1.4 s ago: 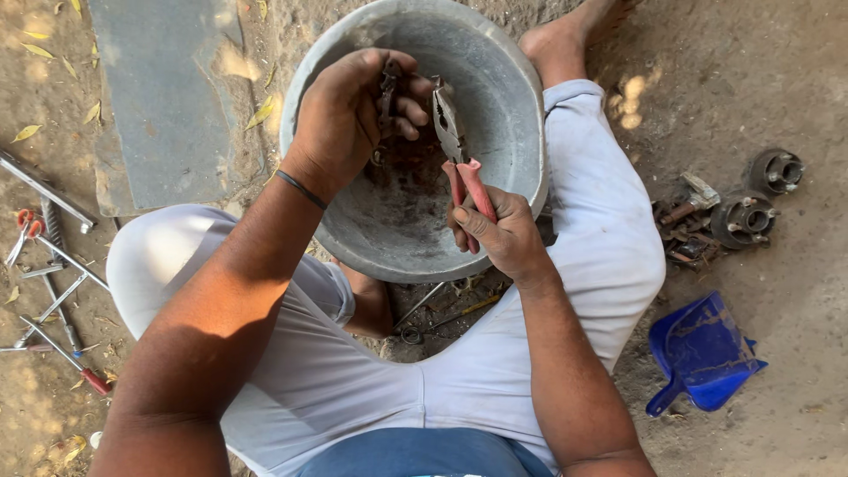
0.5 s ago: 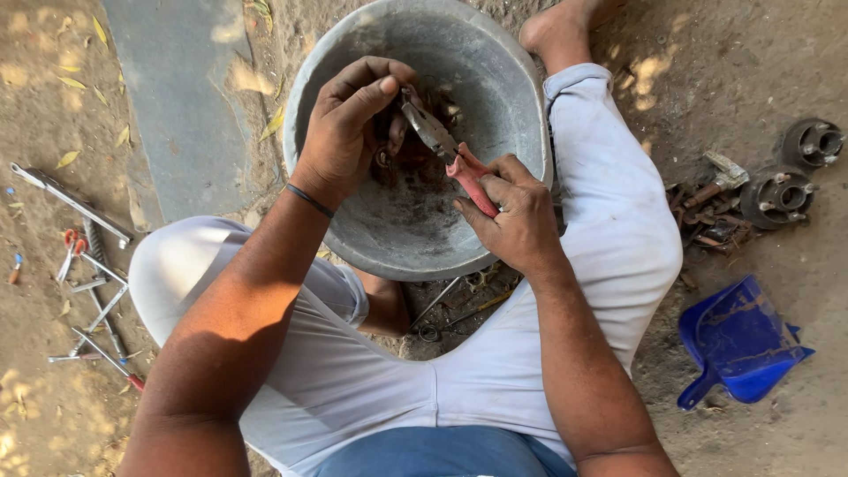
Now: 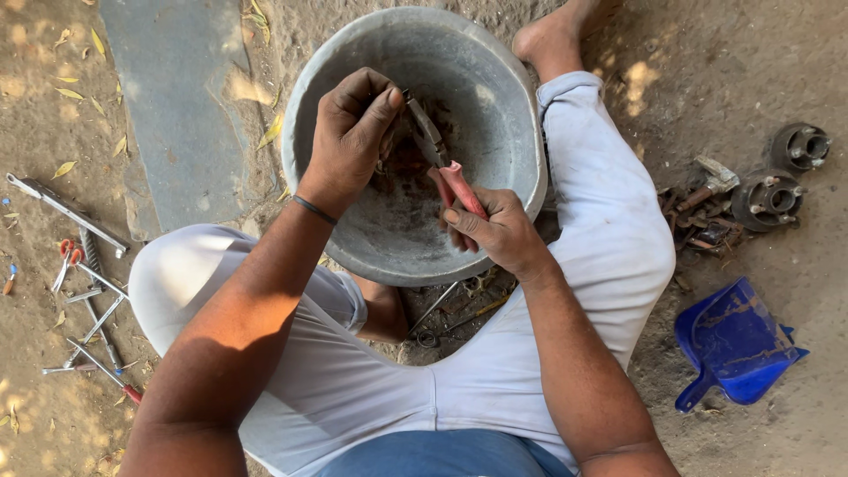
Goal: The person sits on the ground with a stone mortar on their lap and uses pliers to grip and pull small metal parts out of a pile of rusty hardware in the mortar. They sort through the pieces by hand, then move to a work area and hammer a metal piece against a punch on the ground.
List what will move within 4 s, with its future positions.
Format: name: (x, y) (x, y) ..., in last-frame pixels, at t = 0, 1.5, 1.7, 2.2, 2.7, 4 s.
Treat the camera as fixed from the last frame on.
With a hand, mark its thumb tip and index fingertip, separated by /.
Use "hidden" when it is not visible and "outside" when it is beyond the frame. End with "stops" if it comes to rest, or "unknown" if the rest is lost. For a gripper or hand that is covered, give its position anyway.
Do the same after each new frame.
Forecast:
red-handled pliers: (444, 162) (433, 185) (469, 150) (460, 148) (448, 158) (463, 151)
small rusty metal part: (401, 101) hidden hidden hidden (364, 100) hidden
left hand: (397, 93)/(394, 111) (365, 77)/(355, 72) (370, 96)/(365, 86) (410, 100)/(406, 100) (389, 93)/(393, 58) (422, 97)/(420, 82)
right hand: (448, 214)/(448, 223) (455, 222)/(456, 245) (465, 193)/(463, 209) (458, 199)/(465, 200) (450, 207)/(469, 205) (462, 194)/(480, 186)

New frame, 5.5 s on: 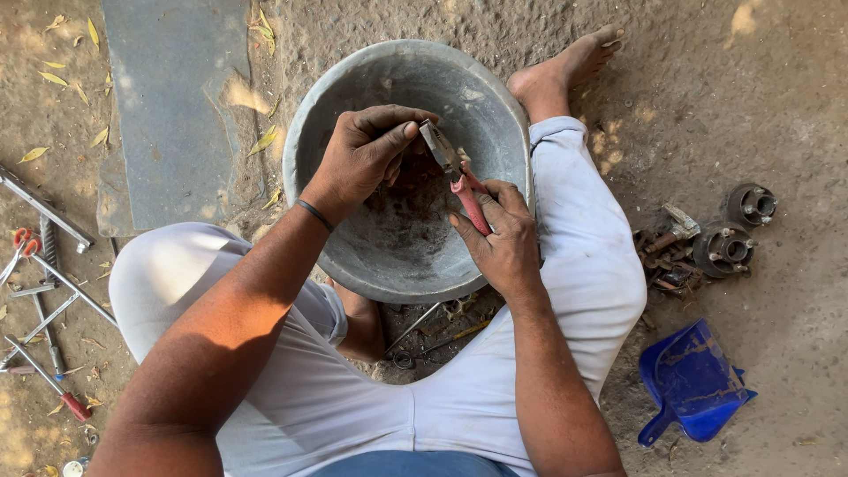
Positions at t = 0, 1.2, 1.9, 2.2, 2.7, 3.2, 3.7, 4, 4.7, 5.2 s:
red-handled pliers: (456, 175) (472, 169) (465, 170) (439, 185) (435, 186) (441, 186) (451, 175) (444, 187) (455, 188) (461, 186)
small rusty metal part: (413, 129) (401, 113) (362, 134) (373, 140) (380, 147) (361, 145) (370, 132) (373, 145) (411, 125) (420, 134)
left hand: (417, 127)/(434, 118) (403, 117)/(410, 108) (320, 55)/(385, 51) (313, 60)/(399, 60) (353, 71)/(424, 90) (337, 63)/(401, 94) (330, 68)/(383, 70) (364, 125)/(387, 86) (411, 150)/(424, 94) (410, 149)/(434, 103)
right hand: (448, 220)/(461, 186) (460, 214)/(459, 222) (454, 214)/(448, 201) (437, 228)/(441, 199) (440, 230)/(451, 195) (443, 226)/(455, 225) (453, 219)/(471, 228) (447, 230)/(462, 241) (458, 236)/(462, 220) (458, 236)/(471, 198)

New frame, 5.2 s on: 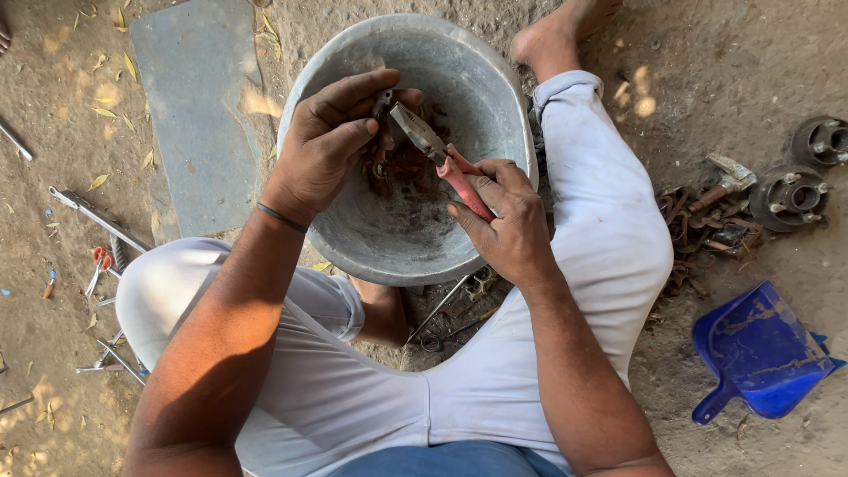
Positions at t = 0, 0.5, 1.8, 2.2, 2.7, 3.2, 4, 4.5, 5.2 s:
red-handled pliers: (443, 158) (440, 161) (393, 149) (400, 147) (461, 133) (443, 147) (617, 149) (781, 211) (544, 295)
round grey metal basin: (408, 150) (408, 150) (408, 150) (408, 150) (408, 150) (372, 137) hidden hidden (367, 90)
left hand: (374, 125)/(393, 71) (376, 125)/(393, 82) (365, 112)/(376, 97) (530, 26)/outside (404, 88)/(401, 44) (302, 139)/(285, 132) unknown
right hand: (446, 212)/(454, 170) (448, 209)/(462, 190) (406, 206)/(422, 220) (411, 200)/(425, 214) (464, 196)/(470, 201) (456, 207)/(460, 224) (620, 145)/(604, 170) (759, 209)/(740, 228) (558, 299)/(569, 308)

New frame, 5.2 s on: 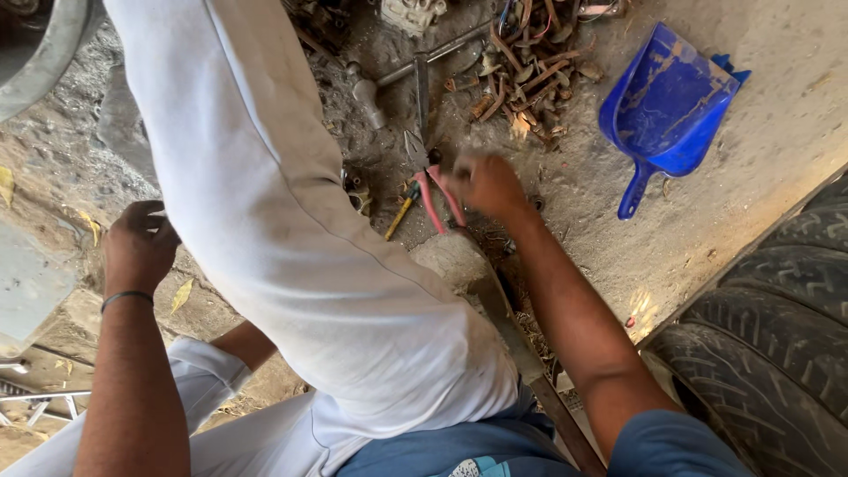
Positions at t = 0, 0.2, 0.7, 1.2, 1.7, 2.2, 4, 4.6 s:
short dark metal punch: hidden hidden hidden hidden (489, 36) (273, 452) (342, 170) hidden
left hand: (173, 215)/(165, 201) (194, 214)/(188, 208) (192, 225)/(190, 213) (209, 223)/(195, 211) (189, 178)/(172, 155) outside (177, 155)/(161, 152) (199, 139)/(171, 134)
right hand: (439, 178)/(456, 180) (457, 89)/(466, 70) (441, 89)/(456, 72) outside (521, 36)/outside (338, 409)/(280, 364) (272, 133)/(277, 127) (268, 240)/(257, 202)

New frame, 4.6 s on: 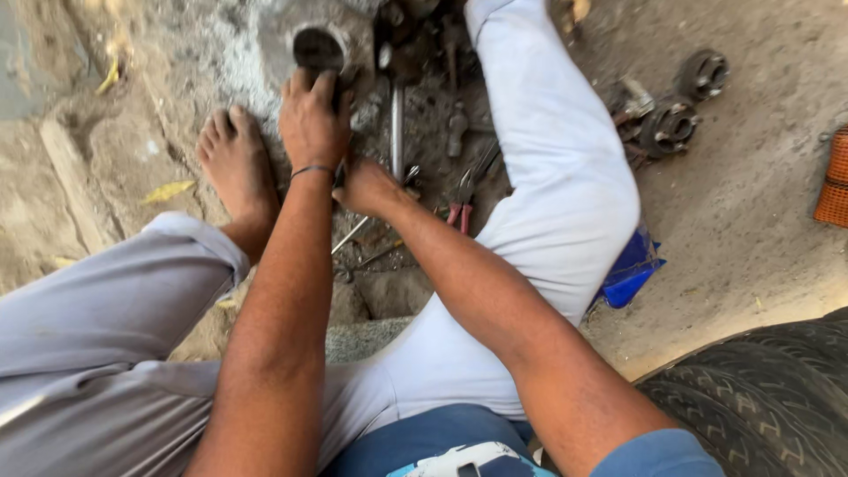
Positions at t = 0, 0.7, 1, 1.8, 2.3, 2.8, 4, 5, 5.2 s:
teal steel chisel: (351, 179) (355, 147) (402, 181) (374, 76) (294, 57) (254, 65) (340, 60) (369, 55) (372, 57)
steel-handled sledge hammer: (398, 103) (398, 103) (398, 103) (398, 103) (398, 103) (398, 103) (404, 98) (473, 26) (532, 45)
left hand: (355, 76)/(340, 58) (288, 68)/(276, 62) (295, 75)/(287, 76) (395, 58)/(380, 37) (326, 39)/(297, 27) (267, 32)/(218, 7) (381, 59)/(369, 47) (372, 67)/(365, 22) (373, 68)/(367, 34)
right hand: (323, 188)/(332, 152) (334, 157)/(361, 132) (383, 161)/(420, 145) (477, 115)/(477, 111) (465, 76)/(464, 81) (451, 76)/(452, 83) (407, 96)/(421, 101) (468, 64)/(447, 99) (496, 94)/(469, 117)

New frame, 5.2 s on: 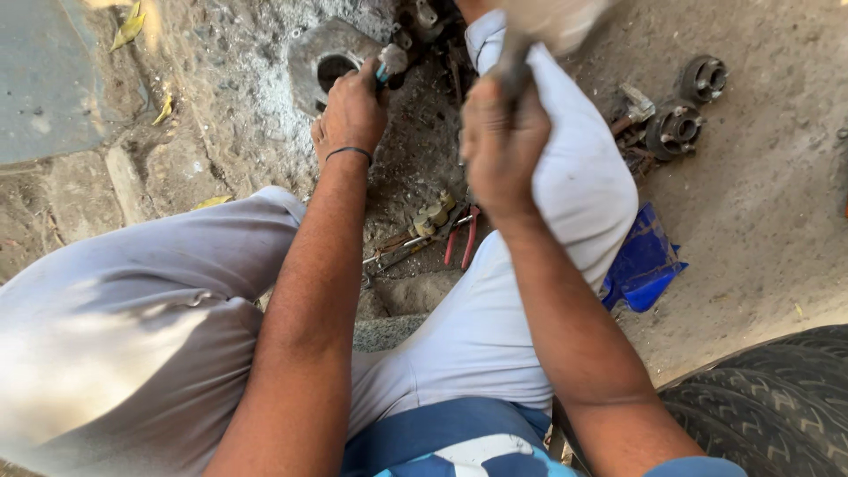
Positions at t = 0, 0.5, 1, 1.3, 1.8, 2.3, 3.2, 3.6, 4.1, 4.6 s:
teal steel chisel: (384, 70) (342, 55) (342, 62) (384, 79) (396, 81) (390, 84) (337, 72) (349, 74) (376, 90) (392, 88)
steel-handled sledge hammer: (523, 46) (551, 63) (524, 77) (468, 80) outside (512, 84) (537, 91) (517, 92) (410, 108) (794, 151)
left hand: (386, 81)/(380, 53) (378, 65)/(369, 56) (380, 75)/(368, 64) (392, 85)/(381, 56) (386, 87)/(384, 71) (388, 84)/(384, 60) (376, 78)/(363, 73) (378, 87)/(365, 86) (391, 95)/(375, 73) (382, 99)/(377, 85)
right hand: (485, 75)/(467, 102) (529, 107)/(510, 132) (521, 105)/(501, 128) (469, 120)/(465, 135) (708, 93)/(664, 142) (481, 133)/(480, 154) (508, 126)/(507, 145) (489, 130)/(491, 147) (416, 150)/(435, 152) outside/(825, 187)

